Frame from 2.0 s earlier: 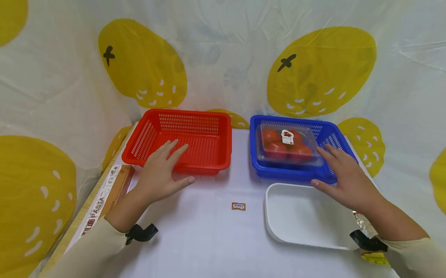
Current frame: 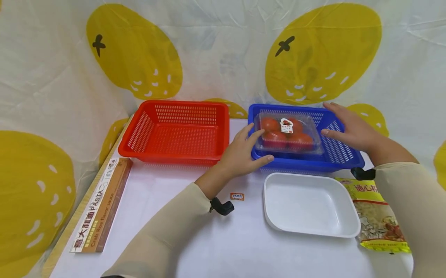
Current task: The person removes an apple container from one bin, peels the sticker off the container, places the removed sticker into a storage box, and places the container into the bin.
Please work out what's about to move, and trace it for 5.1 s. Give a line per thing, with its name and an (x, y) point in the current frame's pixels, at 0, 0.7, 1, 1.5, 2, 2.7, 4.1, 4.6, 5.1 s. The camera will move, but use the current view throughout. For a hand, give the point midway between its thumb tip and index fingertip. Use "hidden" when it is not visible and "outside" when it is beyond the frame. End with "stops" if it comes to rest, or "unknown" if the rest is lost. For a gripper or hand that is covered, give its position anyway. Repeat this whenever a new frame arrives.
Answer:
clear plastic container of red fruit: (288, 134) (288, 134) (288, 134) (288, 134) (288, 134) (287, 135) (293, 131) (297, 129) (302, 130)
white sticker with red fruit picture: (286, 126) (286, 126) (286, 126) (286, 126) (286, 126) (286, 128) (292, 123) (296, 121) (300, 120)
right hand: (328, 117) (325, 111) (320, 112) (314, 119) (312, 122) (309, 122) (318, 116) (326, 112) (332, 112)

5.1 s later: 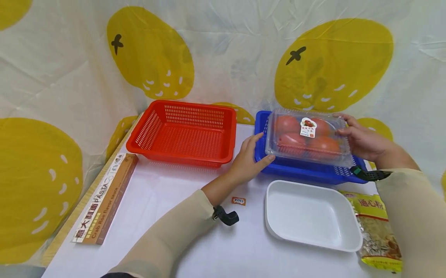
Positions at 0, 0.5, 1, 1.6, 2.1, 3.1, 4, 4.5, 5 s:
clear plastic container of red fruit: (309, 137) (308, 143) (286, 151) (242, 160) (205, 169) (166, 204) stops
white sticker with red fruit picture: (308, 127) (308, 132) (285, 141) (242, 150) (205, 159) (165, 197) stops
left hand: (273, 144) (266, 135) (236, 124) (198, 130) (166, 134) (135, 170) (146, 180) (150, 186) (150, 185)
right hand: (341, 122) (342, 126) (320, 132) (278, 138) (245, 148) (203, 186) (201, 185) (176, 191) (171, 192)

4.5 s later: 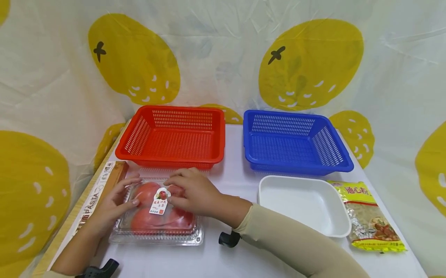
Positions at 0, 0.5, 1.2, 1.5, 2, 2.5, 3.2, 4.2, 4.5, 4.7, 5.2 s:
white sticker with red fruit picture: (160, 202) (159, 203) (159, 203) (159, 203) (199, 196) (253, 193) (292, 210) (282, 203) stops
left hand: (142, 191) (142, 190) (143, 190) (143, 191) (142, 191) (143, 191) (143, 191) (143, 190) (135, 183) (124, 172) (115, 152)
right hand: (169, 193) (164, 195) (162, 194) (162, 191) (201, 181) (263, 181) (300, 198) (294, 200) (292, 194) (280, 189) (248, 181)

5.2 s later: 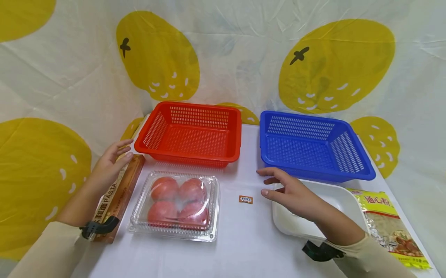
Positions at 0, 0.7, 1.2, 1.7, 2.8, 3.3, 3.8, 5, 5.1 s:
clear plastic container of red fruit: (177, 204) (177, 204) (177, 204) (174, 205) (192, 192) (205, 147) (194, 127) (182, 125) (183, 125)
left hand: (135, 146) (141, 142) (147, 141) stops
right hand: (264, 183) (227, 182) (212, 185) (208, 185) (227, 167) (243, 125) (226, 105) (206, 105) (206, 105)

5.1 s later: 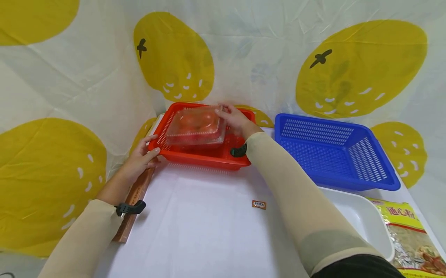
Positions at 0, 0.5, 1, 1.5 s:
right hand: (221, 107) (222, 112) (224, 114) (231, 116)

